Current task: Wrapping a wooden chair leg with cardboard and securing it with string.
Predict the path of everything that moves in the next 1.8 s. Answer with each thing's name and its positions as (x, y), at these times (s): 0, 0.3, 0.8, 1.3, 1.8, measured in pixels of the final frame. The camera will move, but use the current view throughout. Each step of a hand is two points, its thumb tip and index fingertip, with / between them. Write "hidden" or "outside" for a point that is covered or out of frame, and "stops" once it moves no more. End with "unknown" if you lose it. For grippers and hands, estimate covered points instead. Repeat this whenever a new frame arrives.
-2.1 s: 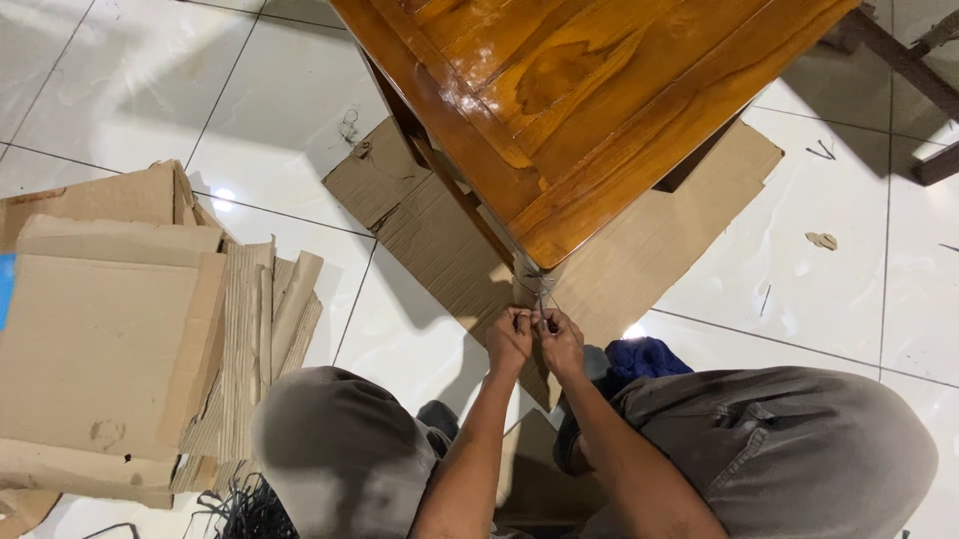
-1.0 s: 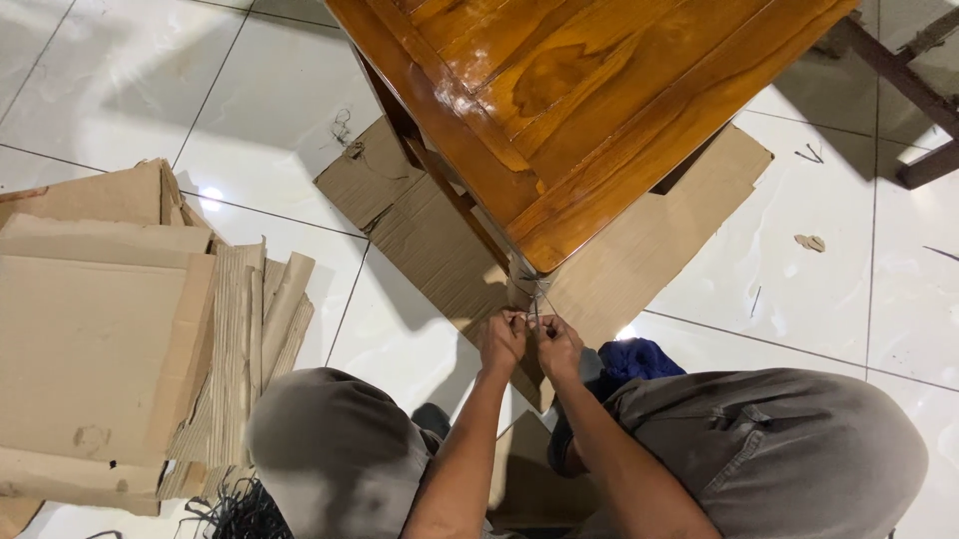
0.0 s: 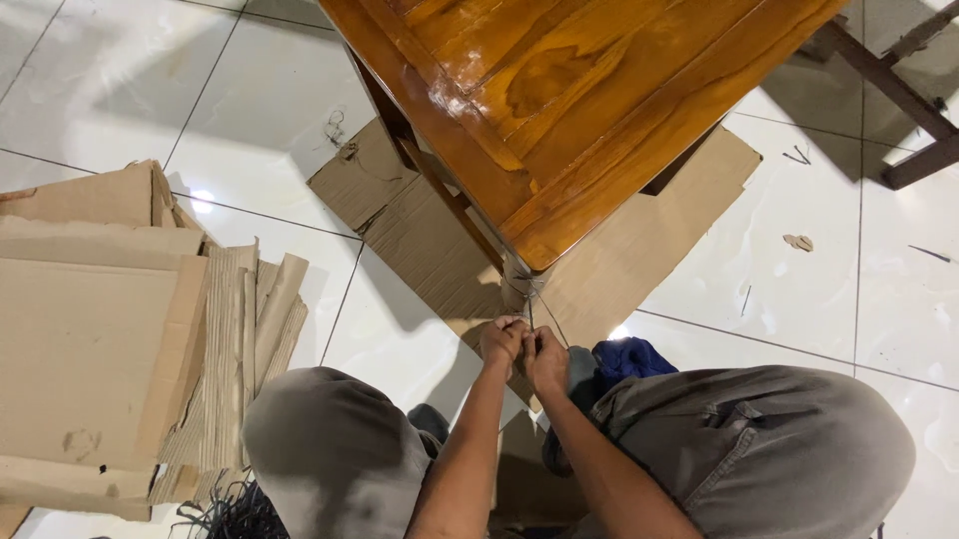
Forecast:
thin black string: (530, 313) (531, 315) (531, 314) (531, 308) (533, 340)
left hand: (525, 324)/(523, 322) (522, 322)/(519, 320) (522, 326)/(521, 322) (493, 313)/(490, 315) (401, 175)/(402, 174)
right hand: (531, 332)/(531, 339) (529, 335)/(529, 340) (527, 345)/(527, 349) (548, 332)/(549, 334) (650, 236)/(679, 209)

